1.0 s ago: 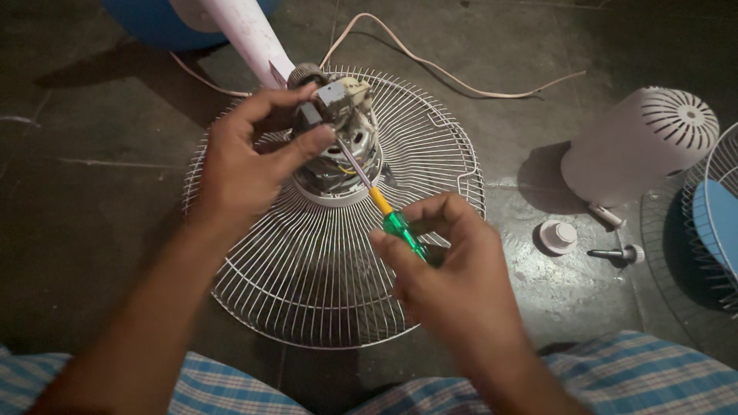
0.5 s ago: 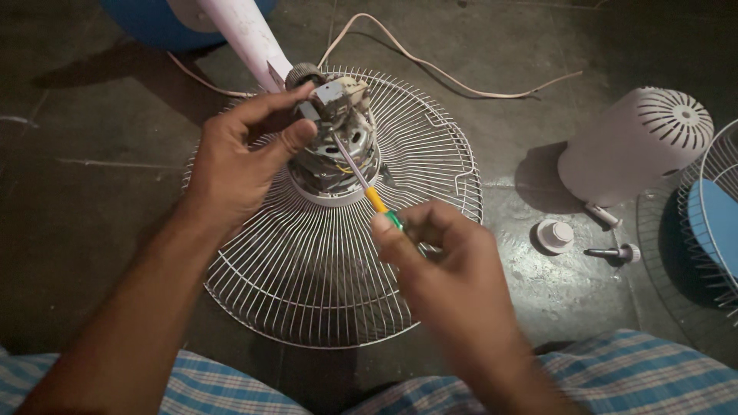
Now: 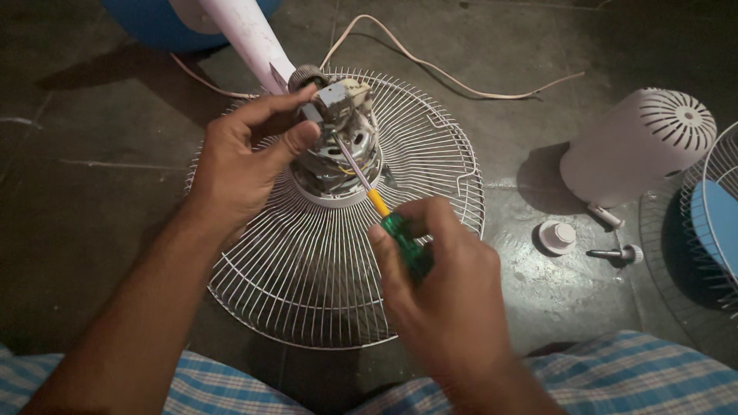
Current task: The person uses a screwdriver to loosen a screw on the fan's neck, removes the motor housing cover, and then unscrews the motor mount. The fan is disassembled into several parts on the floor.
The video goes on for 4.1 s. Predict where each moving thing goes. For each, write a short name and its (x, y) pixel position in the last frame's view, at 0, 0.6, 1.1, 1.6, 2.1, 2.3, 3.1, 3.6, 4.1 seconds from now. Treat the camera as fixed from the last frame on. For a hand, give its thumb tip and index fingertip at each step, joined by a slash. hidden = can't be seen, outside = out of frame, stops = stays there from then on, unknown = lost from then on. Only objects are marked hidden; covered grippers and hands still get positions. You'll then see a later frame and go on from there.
right hand: (375, 234)/(398, 228) (384, 239)/(399, 224) (379, 231)/(389, 228) (381, 238)/(404, 225) (385, 219)/(383, 235) (389, 230)/(396, 221) (389, 226)/(391, 234) (372, 226)/(389, 221) (383, 238)/(391, 223)

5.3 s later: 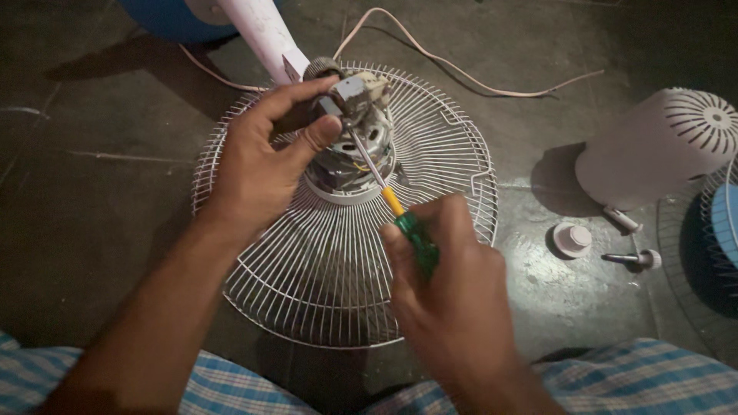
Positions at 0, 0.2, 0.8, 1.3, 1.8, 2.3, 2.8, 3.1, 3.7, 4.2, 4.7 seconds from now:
green and yellow screwdriver: (394, 204) (393, 203) (400, 199) (395, 197) (426, 213) (489, 170) (416, 196) (412, 197) (412, 183) (420, 165) (491, 175)
table fan with exposed motor, rear grille and blue base: (351, 158) (351, 158) (351, 158) (351, 158) (351, 158) (351, 158) (351, 158) (344, 152) (338, 145) (325, 138) (344, 134)
left hand: (339, 127)/(338, 87) (336, 124)/(334, 84) (338, 126)/(336, 87) (337, 124)/(337, 86) (335, 131)/(324, 97) (295, 129)/(258, 46) (270, 97)/(297, 46) (268, 100)/(293, 51) (266, 117)/(268, 56) (241, 125)/(241, 61) (412, 192)/(393, 188)
right hand: (390, 235)/(417, 231) (386, 217)/(406, 216) (399, 231)/(422, 223) (401, 221)/(411, 221) (417, 241)/(447, 256) (463, 175)/(459, 197) (347, 236)/(437, 198) (384, 216)/(433, 199) (384, 210)/(420, 185) (407, 187)/(427, 158) (498, 179)/(490, 192)

